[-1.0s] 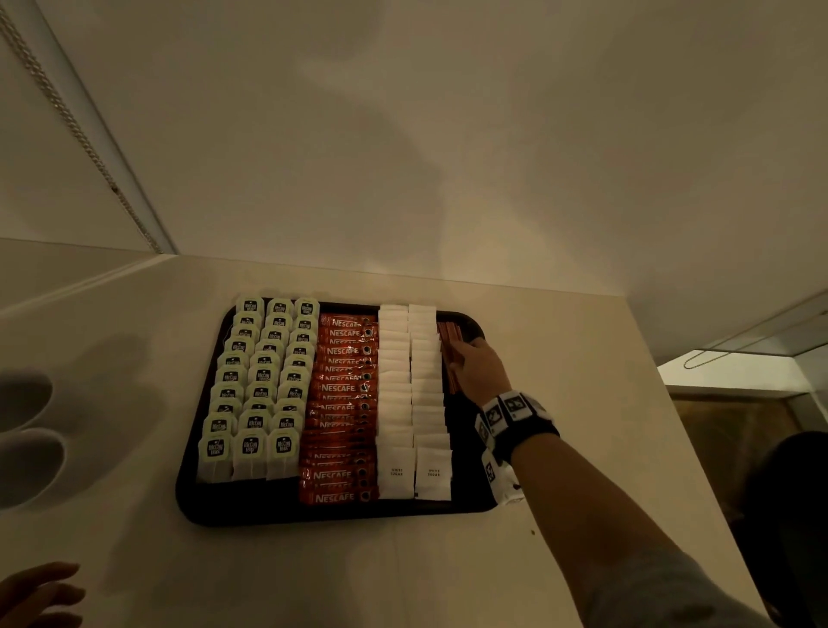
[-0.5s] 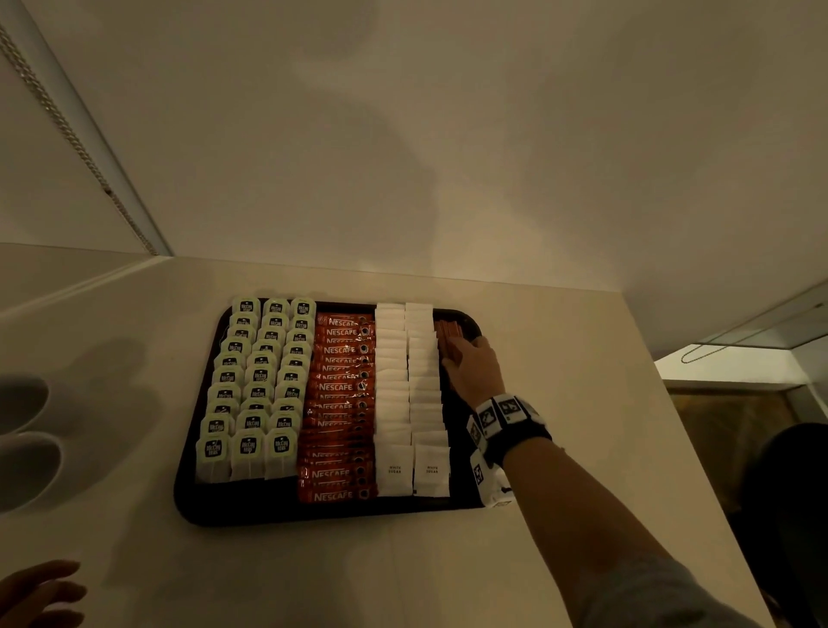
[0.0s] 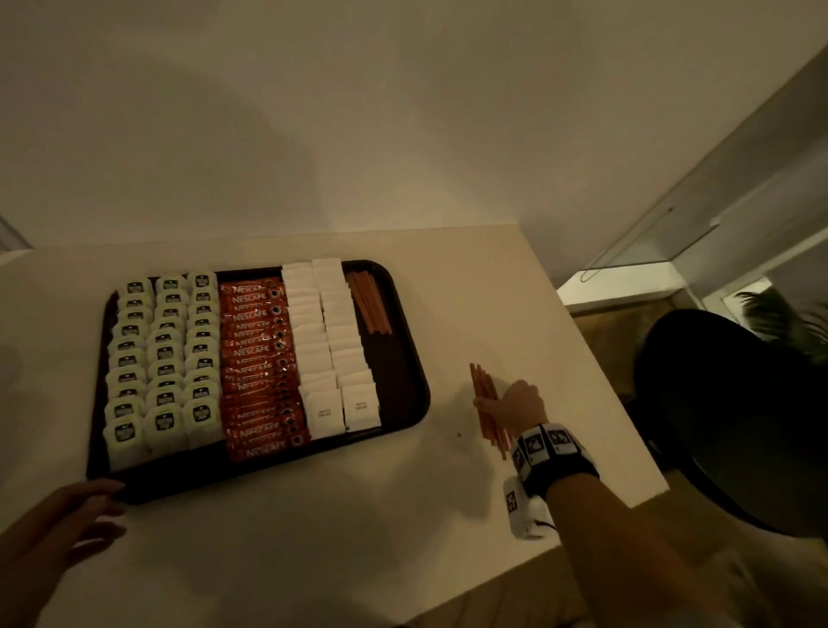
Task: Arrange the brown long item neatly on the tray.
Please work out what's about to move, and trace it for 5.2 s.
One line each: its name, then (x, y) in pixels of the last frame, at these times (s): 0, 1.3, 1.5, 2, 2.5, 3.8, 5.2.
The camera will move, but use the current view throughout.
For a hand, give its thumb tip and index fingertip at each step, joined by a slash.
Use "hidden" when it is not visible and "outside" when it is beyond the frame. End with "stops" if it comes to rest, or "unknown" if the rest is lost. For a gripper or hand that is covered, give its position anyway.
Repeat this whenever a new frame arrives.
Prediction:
bunch of brown stir sticks: (489, 408) (346, 337) (341, 316) (350, 290) (366, 320) (299, 304) hidden
left hand: (75, 502)/(101, 492) (356, 339)/(379, 332) (319, 289)/(345, 294) (364, 289)/(381, 295) (378, 325)/(386, 344) (290, 262)/(322, 278) unknown
right hand: (475, 403)/(515, 396) (361, 375)/(344, 364) (380, 338)/(350, 362) (373, 307)/(341, 303) (381, 270)/(348, 267) (346, 303)/(319, 320) unknown

